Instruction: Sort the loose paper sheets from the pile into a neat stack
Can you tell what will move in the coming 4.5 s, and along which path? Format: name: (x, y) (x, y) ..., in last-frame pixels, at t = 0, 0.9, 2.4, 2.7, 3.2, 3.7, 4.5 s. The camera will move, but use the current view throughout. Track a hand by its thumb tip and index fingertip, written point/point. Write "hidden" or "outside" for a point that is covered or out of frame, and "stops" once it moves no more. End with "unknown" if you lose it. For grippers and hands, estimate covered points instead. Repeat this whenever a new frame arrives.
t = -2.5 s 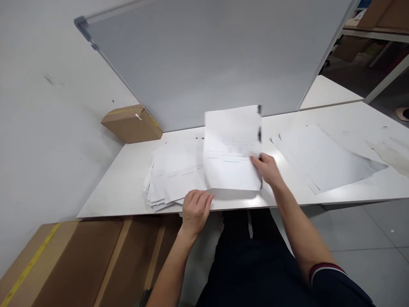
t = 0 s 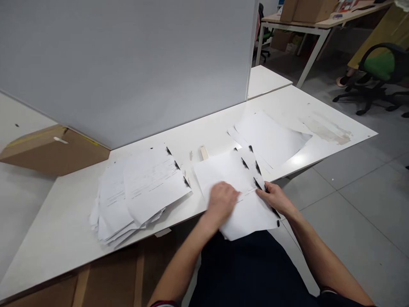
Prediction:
printed sheet with black edge marks: (234, 193) (206, 162) (205, 161) (208, 163) (210, 161) (210, 168) (223, 170)
left hand: (238, 193)/(237, 198) (187, 165)/(184, 159) (172, 168)/(169, 163) (178, 171)/(174, 167) (174, 169)/(174, 165) (179, 170)/(180, 166) (184, 167)/(183, 176)
right hand: (256, 190)/(260, 193) (248, 147)/(252, 152) (247, 146)/(241, 140) (247, 154)/(243, 149) (242, 161)/(239, 159) (240, 161)/(237, 161) (251, 174)/(247, 174)

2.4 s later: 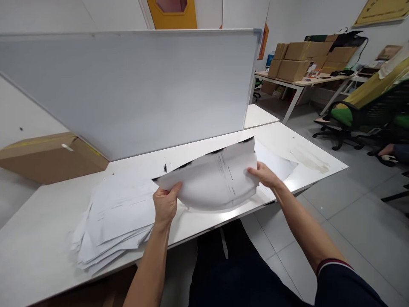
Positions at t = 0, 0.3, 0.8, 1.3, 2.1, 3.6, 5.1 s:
printed sheet with black edge marks: (211, 177) (212, 180) (214, 178) (212, 185) (225, 187) (245, 201) (264, 163)
left hand: (180, 182)/(176, 177) (184, 185)/(179, 181) (181, 183)/(180, 180) (184, 185)/(183, 182) (189, 182)/(186, 191) (203, 186)/(204, 174) (203, 189)/(203, 179)
right hand: (248, 166)/(241, 162) (246, 174)/(242, 170) (242, 180)/(238, 179) (239, 181)/(236, 181) (250, 193)/(245, 193) (250, 229)/(251, 241) (271, 176)/(274, 178)

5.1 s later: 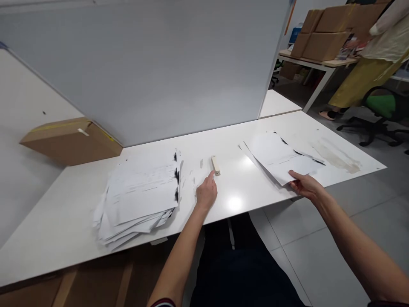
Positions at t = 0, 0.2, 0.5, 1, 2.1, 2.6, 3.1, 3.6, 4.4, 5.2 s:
printed sheet with black edge marks: (144, 184) (144, 184) (144, 184) (147, 188) (227, 201) (228, 204) (228, 203) (227, 202) (217, 237) hidden
printed sheet with black edge marks: hidden hidden hidden hidden (134, 193) (133, 197) (136, 195) (136, 195) (223, 195) (229, 200)
left hand: (212, 181)/(213, 170) (214, 184)/(214, 173) (178, 208)/(179, 201) (162, 203)/(165, 204) (170, 208)/(166, 204) (159, 203)/(164, 208) (165, 202)/(162, 205) (159, 198)/(157, 202) (263, 233)/(260, 229) (198, 173)/(199, 170)
right hand: (288, 172)/(291, 174) (299, 176)/(299, 183) (285, 193)/(289, 202) (212, 212)/(217, 220) (251, 213)/(246, 215) (252, 214)/(247, 215) (250, 212)/(245, 214) (250, 211)/(244, 212) (252, 214)/(249, 213) (259, 210)/(251, 205)

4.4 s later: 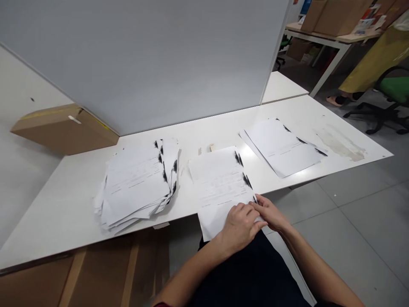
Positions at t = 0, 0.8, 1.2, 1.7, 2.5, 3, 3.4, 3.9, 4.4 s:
printed sheet with black edge marks: (220, 183) (226, 188) (224, 154) (220, 154) (235, 182) (226, 188) (246, 200) (248, 197) (252, 192)
left hand: (260, 219)/(257, 216) (194, 162)/(195, 158) (177, 146)/(178, 141) (169, 146)/(177, 144) (198, 166)/(197, 167) (191, 167)/(195, 163) (200, 171)/(206, 169) (207, 167)/(209, 160) (209, 167)/(214, 156)
right hand: (249, 202)/(247, 201) (257, 198)/(249, 193) (249, 170)/(243, 164) (248, 172)/(243, 168) (265, 179)/(258, 177) (262, 189)/(252, 183) (271, 201)/(270, 209) (274, 203)/(267, 208) (274, 199)/(268, 204)

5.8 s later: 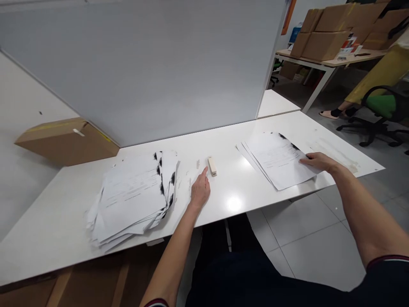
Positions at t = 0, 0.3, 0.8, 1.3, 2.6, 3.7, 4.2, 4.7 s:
printed sheet with black edge marks: (133, 189) (133, 189) (133, 189) (129, 195) (221, 192) (223, 191) (222, 196) (222, 195)
left hand: (206, 180)/(206, 168) (208, 181)/(209, 169) (163, 210)/(159, 205) (151, 204)/(153, 209) (164, 210)/(160, 203) (158, 207)/(160, 208) (159, 204)/(157, 207) (159, 205)/(159, 209)
right hand: (299, 159)/(307, 160) (296, 158)/(305, 151) (225, 197)/(224, 196) (221, 197)/(220, 199) (240, 204)/(240, 203) stops

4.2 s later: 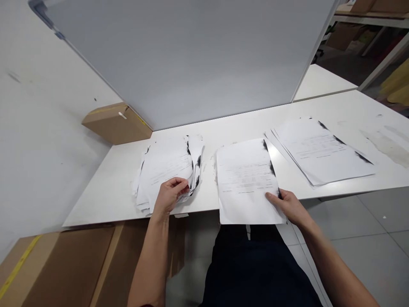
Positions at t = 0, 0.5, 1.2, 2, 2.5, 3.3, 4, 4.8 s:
printed sheet with black edge marks: (248, 182) (248, 181) (230, 209) hidden hidden hidden hidden hidden
printed sheet with black edge marks: (167, 171) (168, 171) (254, 172) (256, 168) (249, 149) (265, 203) (279, 201) (282, 191)
left hand: (188, 182)/(186, 184) (188, 182)/(188, 187) (272, 214)/(273, 221) (225, 163)/(223, 158) (220, 156)/(218, 148) (239, 197)/(236, 187) (246, 193)/(240, 176) (240, 169)/(238, 156)
right hand: (268, 193)/(263, 190) (267, 193)/(263, 191) (282, 185)/(266, 188) (286, 190)/(281, 186) (276, 164)/(272, 156) (287, 201)/(284, 204) (302, 199)/(295, 202) (300, 189)/(301, 194)

